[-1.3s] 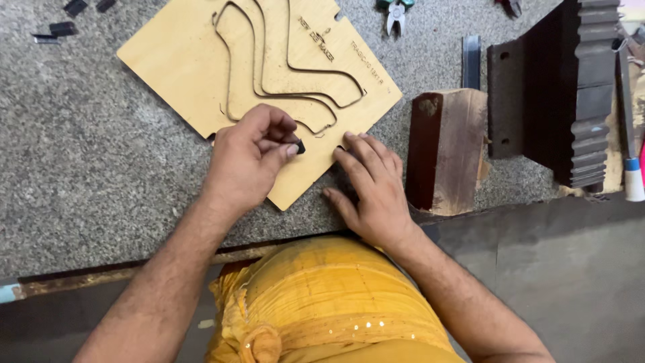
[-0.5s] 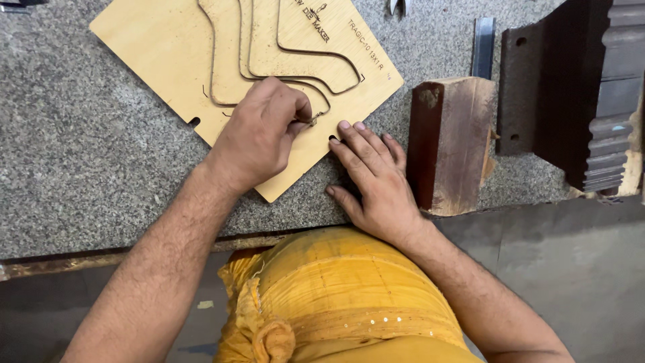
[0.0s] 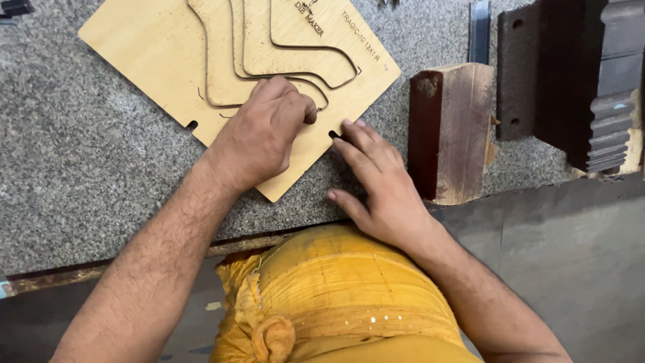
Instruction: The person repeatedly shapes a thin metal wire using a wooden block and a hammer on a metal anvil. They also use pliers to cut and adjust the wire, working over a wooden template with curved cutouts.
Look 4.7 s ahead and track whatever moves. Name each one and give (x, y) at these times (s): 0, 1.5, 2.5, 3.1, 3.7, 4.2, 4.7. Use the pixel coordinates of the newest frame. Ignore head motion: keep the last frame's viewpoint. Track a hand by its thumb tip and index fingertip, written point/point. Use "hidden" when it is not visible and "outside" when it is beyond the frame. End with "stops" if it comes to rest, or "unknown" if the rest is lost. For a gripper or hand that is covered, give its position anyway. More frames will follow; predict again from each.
small hammer with white-taped handle: hidden (628, 102) outside outside (619, 113) (619, 113) hidden
small dark metal strip piece: hidden (620, 96) (620, 93) (619, 89) (474, 113) (327, 137) (321, 105)
left hand: (296, 118)/(306, 116) (605, 101)/(583, 80) (616, 98)/(588, 73) (609, 99)/(582, 74) (635, 105)/(606, 99) (328, 140)/(321, 118) (316, 105)/(317, 95)
right hand: (331, 196)/(335, 142) (618, 120)/outside outside outside (628, 145)/outside (523, 194)/(547, 159) (449, 157)/(498, 110)

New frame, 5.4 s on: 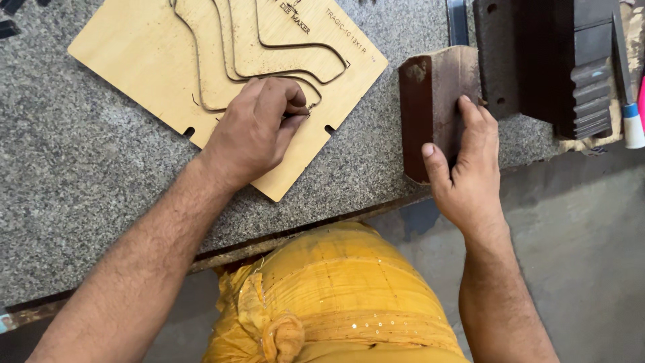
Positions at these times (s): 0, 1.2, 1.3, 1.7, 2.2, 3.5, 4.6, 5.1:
brown wooden block: (439, 113) (458, 119) (478, 115) (479, 144) (492, 147) (482, 149) (414, 148) (429, 129)
small dark metal strip piece: (301, 110) (299, 116) (299, 116) (304, 119) (306, 118) (236, 126) stops
left hand: (302, 117)/(295, 96) (282, 130)/(277, 100) (288, 130)/(281, 104) (308, 120)/(303, 121) (295, 123)/(301, 118) (291, 144)/(279, 125) (267, 165)/(257, 165) (289, 180)/(293, 173)
right hand: (428, 147)/(466, 100) (464, 127)/(500, 61) (485, 130)/(524, 55) (484, 170)/(509, 104) (497, 182)/(522, 114) (395, 187)/(493, 119) (361, 184)/(403, 142) (420, 146)/(474, 101)

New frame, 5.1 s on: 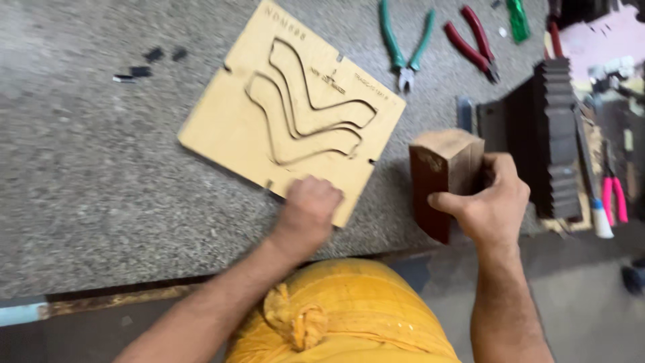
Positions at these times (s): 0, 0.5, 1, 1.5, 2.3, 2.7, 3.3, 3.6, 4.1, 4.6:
wooden die template board (NDM595): (294, 115) (296, 137) (296, 137) (295, 138) (282, 142) (274, 132) stops
small dark metal strip piece: (140, 71) (140, 71) (140, 71) (150, 82) (301, 204) (309, 198) (333, 191) (346, 187) (369, 181) (572, 176)
left hand: (333, 208)/(338, 202) (177, 92)/(172, 85) (149, 74)/(138, 72) (167, 83)/(147, 69) (299, 204)/(296, 187) (298, 194)/(309, 193) (302, 198)/(307, 197) (299, 193)/(306, 195) (356, 182)/(364, 168) (561, 173)/(560, 163)
right hand: (436, 196)/(477, 168) (391, 198)/(413, 169) (369, 203)/(385, 173) (368, 201)/(384, 171) (373, 192)/(383, 162) (373, 192)/(383, 162) (373, 191)/(383, 162) (374, 191)/(383, 161) (460, 233)/(477, 214) (563, 213)/(571, 206)

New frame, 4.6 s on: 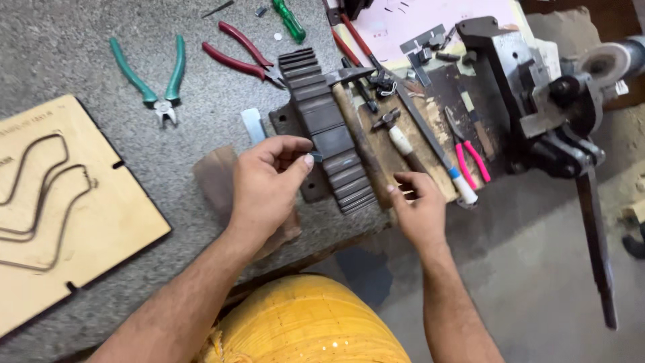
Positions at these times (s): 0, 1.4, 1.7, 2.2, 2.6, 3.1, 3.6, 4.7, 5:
small hammer with white-taped handle: (403, 146) (413, 144) (396, 149) (382, 157) (381, 154) (372, 155) (364, 158) (370, 174) (370, 174)
small dark metal strip piece: (315, 157) (326, 146) (324, 144) (323, 144) (327, 143) (324, 145) hidden (8, 273) (21, 280)
left hand: (308, 157)/(308, 145) (331, 150)/(303, 141) (329, 152)/(301, 142) (331, 152)/(304, 144) (331, 152)/(305, 145) (332, 152)/(305, 146) (330, 152)/(305, 146) (14, 268)/(5, 260) (27, 276)/(18, 270)
right hand: (391, 185)/(398, 174) (424, 169)/(414, 149) (422, 188)/(419, 150) (409, 198)/(401, 156) (405, 190)/(399, 151) (407, 190)/(400, 154) (401, 194)/(389, 158) (252, 242)/(256, 201) (207, 211)/(217, 161)

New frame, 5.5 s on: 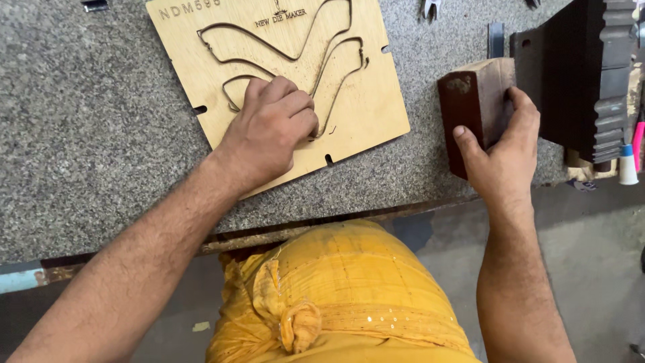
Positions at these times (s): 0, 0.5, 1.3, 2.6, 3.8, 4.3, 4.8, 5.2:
wooden die template board (NDM595): (278, 71) (278, 71) (278, 71) (278, 71) (278, 71) (301, 92) (277, 92) (295, 97)
brown wooden block: (478, 116) (482, 114) (399, 134) (385, 119) (445, 138) (486, 141) (466, 42) (466, 42)
green-handled cutting pliers: (431, 7) (431, 7) (431, 7) (431, 7) (431, 7) (431, 7) (431, 7) (434, 58)
small dark metal strip piece: (311, 137) (314, 138) (318, 138) hidden (345, 134) stops
left hand: (296, 124)/(305, 132) (304, 132)/(307, 130) (305, 129)/(302, 134) (300, 167)/(291, 166) (296, 167)/(289, 166) (286, 174)/(277, 171) (294, 183)/(289, 176) (312, 161)/(309, 131)
right hand: (460, 133)/(513, 94) (464, 130)/(524, 89) (368, 178)/(427, 112) (359, 162)/(413, 111) (372, 177)/(436, 128) (457, 167)/(523, 124) (436, 7)/outside unknown

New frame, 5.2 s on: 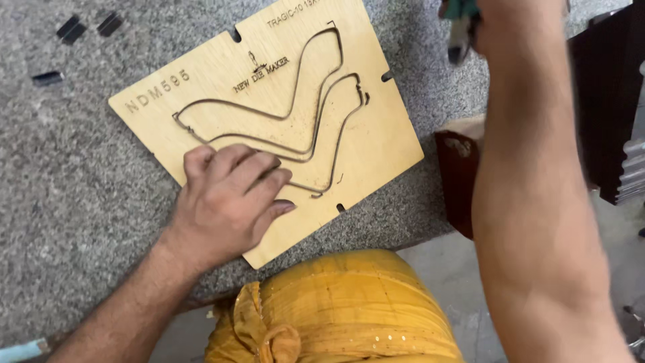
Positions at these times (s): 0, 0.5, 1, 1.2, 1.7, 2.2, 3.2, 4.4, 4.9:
green-handled cutting pliers: (425, 83) (415, 156) (395, 151) (397, 154) (403, 150) (395, 149) (411, 149) (387, 165) (377, 196)
left hand: (289, 205)/(283, 174) (295, 185)/(286, 161) (298, 185)/(287, 162) (298, 186)/(286, 163) (299, 186)/(288, 163) (299, 187)/(287, 166) (299, 187)/(285, 164) (297, 185)/(283, 164) (297, 181)/(285, 161)

